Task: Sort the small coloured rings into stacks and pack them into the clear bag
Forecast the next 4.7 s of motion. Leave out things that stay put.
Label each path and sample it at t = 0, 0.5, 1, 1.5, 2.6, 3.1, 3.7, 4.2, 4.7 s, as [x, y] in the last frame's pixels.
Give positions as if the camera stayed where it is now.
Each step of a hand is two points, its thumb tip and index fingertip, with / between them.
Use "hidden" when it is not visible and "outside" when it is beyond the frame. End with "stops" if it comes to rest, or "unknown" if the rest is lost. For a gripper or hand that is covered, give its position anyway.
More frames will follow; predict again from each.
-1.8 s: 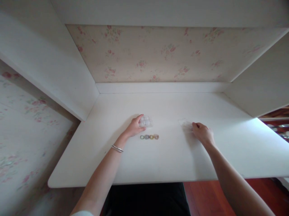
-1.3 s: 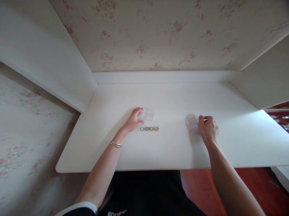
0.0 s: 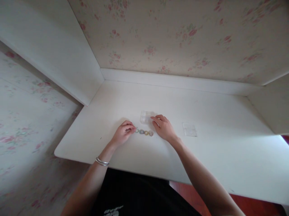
green ring: [137, 131] [137, 131] [137, 131] hidden hidden hidden [146, 116] stops
left hand: [135, 129]/[137, 130] [143, 118]/[143, 118] [139, 113]/[141, 113] [131, 121]/[133, 121] [135, 132]/[137, 132] [135, 133]/[136, 135] [145, 115]/[145, 117] [139, 122]/[139, 123] [135, 124]/[135, 126]
right hand: [155, 122]/[151, 118] [161, 135]/[157, 134] [160, 140]/[157, 137] [136, 134]/[136, 135] [147, 114]/[146, 115] [164, 119]/[163, 120] [165, 129]/[163, 129] [161, 130]/[159, 130] [143, 134]/[142, 133]

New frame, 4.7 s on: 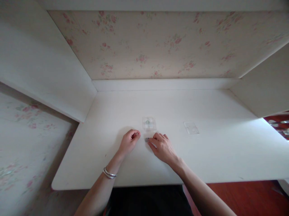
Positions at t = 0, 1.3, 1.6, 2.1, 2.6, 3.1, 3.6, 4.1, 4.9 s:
left hand: [140, 134]/[140, 135] [140, 136]/[141, 137] [145, 141]/[146, 141] [147, 142]/[149, 141] [149, 142]/[151, 142] [148, 132]/[149, 131] [143, 130]/[144, 129] [139, 136]/[141, 137] [139, 139]/[142, 139]
right hand: [150, 143]/[148, 141] [151, 128]/[149, 128] [163, 131]/[160, 131] [165, 134]/[162, 134] [165, 135]/[162, 134] [165, 134]/[162, 134] [165, 135]/[162, 135] [149, 143]/[148, 144] [150, 128]/[149, 128]

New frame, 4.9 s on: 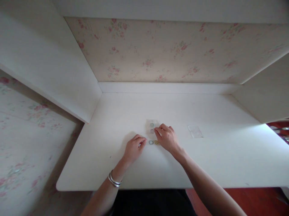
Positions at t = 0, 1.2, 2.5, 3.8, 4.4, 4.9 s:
blue ring: [151, 143] [152, 142] [153, 130] stops
left hand: [145, 141]/[148, 141] [153, 141]/[154, 142] [147, 140]/[148, 140] [153, 138]/[153, 139] [151, 135]/[152, 135] [151, 140]/[151, 140]
right hand: [156, 131]/[154, 131] [173, 140]/[169, 139] [155, 145]/[154, 146] [164, 143]/[161, 142] [162, 145]/[159, 144] [161, 142]/[158, 142]

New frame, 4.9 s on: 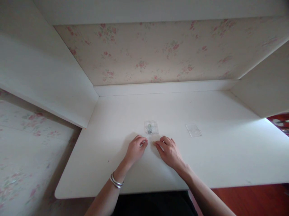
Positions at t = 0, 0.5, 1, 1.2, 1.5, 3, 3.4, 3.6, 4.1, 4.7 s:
left hand: [147, 142]/[149, 142] [147, 143]/[148, 144] [153, 147]/[154, 146] [155, 147]/[157, 145] [155, 146]/[157, 146] [154, 149]/[156, 148] [153, 148]/[155, 147] [153, 148]/[155, 148] [153, 145]/[154, 147] [157, 131]/[157, 132]
right hand: [157, 144]/[155, 144] [157, 131]/[156, 131] [165, 136]/[163, 136] [166, 139]/[163, 139] [166, 142]/[164, 141] [161, 137]/[158, 136] [159, 132]/[157, 132] [164, 135]/[162, 134] [165, 141]/[162, 140] [155, 149]/[154, 150]

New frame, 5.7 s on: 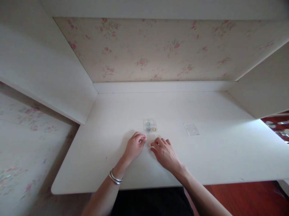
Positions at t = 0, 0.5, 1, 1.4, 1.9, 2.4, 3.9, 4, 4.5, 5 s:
left hand: [146, 138]/[147, 139] [144, 139]/[147, 139] [144, 139]/[146, 140] [156, 142]/[158, 142] [160, 143]/[160, 145] [156, 132]/[157, 132] [157, 144]/[159, 144] [157, 144]/[159, 144] [155, 134]/[156, 134] [155, 122]/[156, 122]
right hand: [153, 148]/[152, 147] [154, 138]/[153, 139] [159, 129]/[157, 129] [168, 136]/[165, 137] [167, 138]/[164, 138] [164, 144]/[160, 141] [158, 123]/[155, 123] [160, 124]/[158, 124] [163, 145]/[159, 142] [163, 145]/[159, 144]

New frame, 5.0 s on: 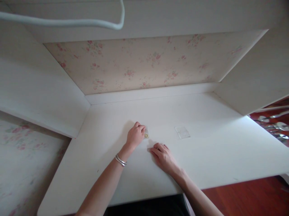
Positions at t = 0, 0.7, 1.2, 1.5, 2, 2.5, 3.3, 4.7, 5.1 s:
clear plastic lid: [183, 133] [183, 133] [183, 133] [183, 133] [183, 133] [183, 133] [183, 133] [146, 131] [143, 131]
left hand: [145, 128]/[146, 129] [148, 153]/[151, 152] [146, 150]/[149, 152] [146, 141]/[148, 141] [143, 129]/[145, 130] [135, 137]/[137, 136] [133, 138]/[136, 138] [132, 137]/[136, 136] [136, 138]/[137, 133]
right hand: [153, 152]/[150, 151] [148, 131]/[146, 130] [155, 134]/[153, 134] [159, 142]/[156, 142] [158, 145]/[155, 144] [150, 152]/[148, 153] [148, 129]/[147, 130] [151, 132]/[152, 136] [148, 130]/[148, 134]

